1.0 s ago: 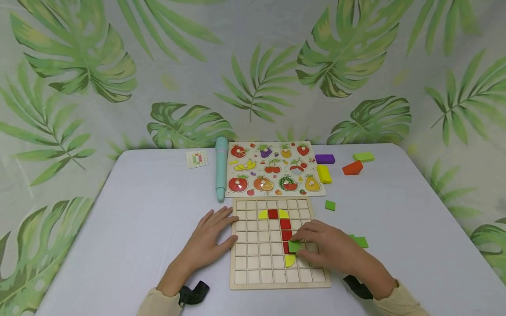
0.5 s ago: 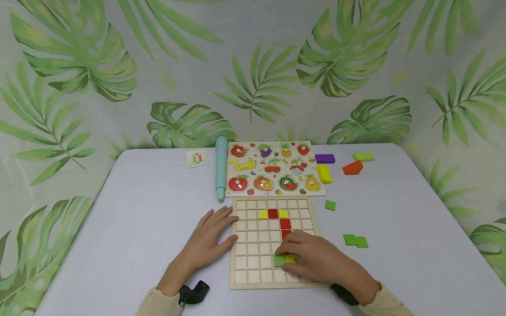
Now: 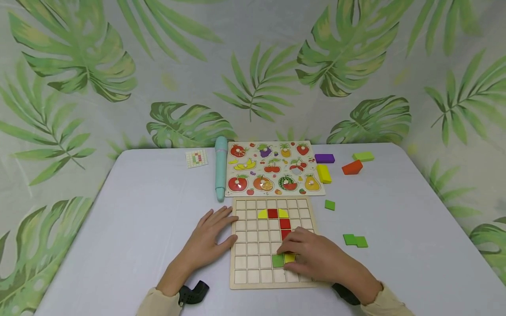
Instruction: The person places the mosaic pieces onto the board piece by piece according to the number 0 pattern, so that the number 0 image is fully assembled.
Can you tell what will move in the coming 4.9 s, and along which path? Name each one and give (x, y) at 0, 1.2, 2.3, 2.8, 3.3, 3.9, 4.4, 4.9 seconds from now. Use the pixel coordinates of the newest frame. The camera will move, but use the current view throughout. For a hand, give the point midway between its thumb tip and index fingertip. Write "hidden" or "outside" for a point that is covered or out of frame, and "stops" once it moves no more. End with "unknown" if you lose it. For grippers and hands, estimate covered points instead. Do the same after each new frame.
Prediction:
yellow quarter-circle tile: hidden (331, 251) (334, 245) (316, 241) (283, 249) (265, 260) stops
right hand: (284, 260) (330, 250) (333, 247) (316, 244) (285, 250) (265, 261) (267, 263) (277, 257)

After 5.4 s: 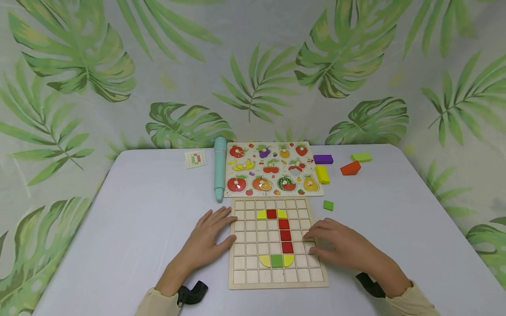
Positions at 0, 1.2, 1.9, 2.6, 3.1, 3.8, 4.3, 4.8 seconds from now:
green square tile: hidden (342, 238) (304, 235) (270, 246) (264, 249) stops
right hand: (309, 246) (344, 240) (306, 237) (271, 247) (266, 250) (283, 239) (322, 232) (355, 240)

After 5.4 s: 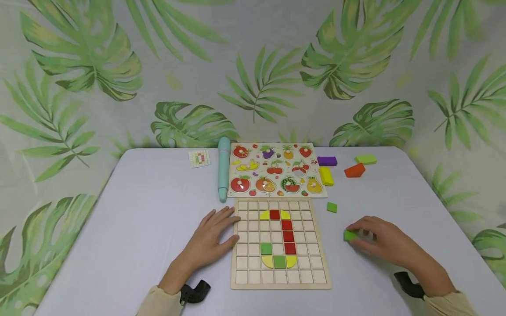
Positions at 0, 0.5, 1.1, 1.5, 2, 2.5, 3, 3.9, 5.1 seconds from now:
green square tile: (350, 235) (317, 226) (276, 232) (266, 236) stops
green square tile: (332, 207) (332, 207) (332, 207) (332, 207) (332, 207) (332, 207) (332, 207) (313, 209) (265, 224)
right hand: (351, 237) (319, 228) (277, 233) (268, 238) (271, 236) (308, 218) (331, 208) (315, 209) (268, 225)

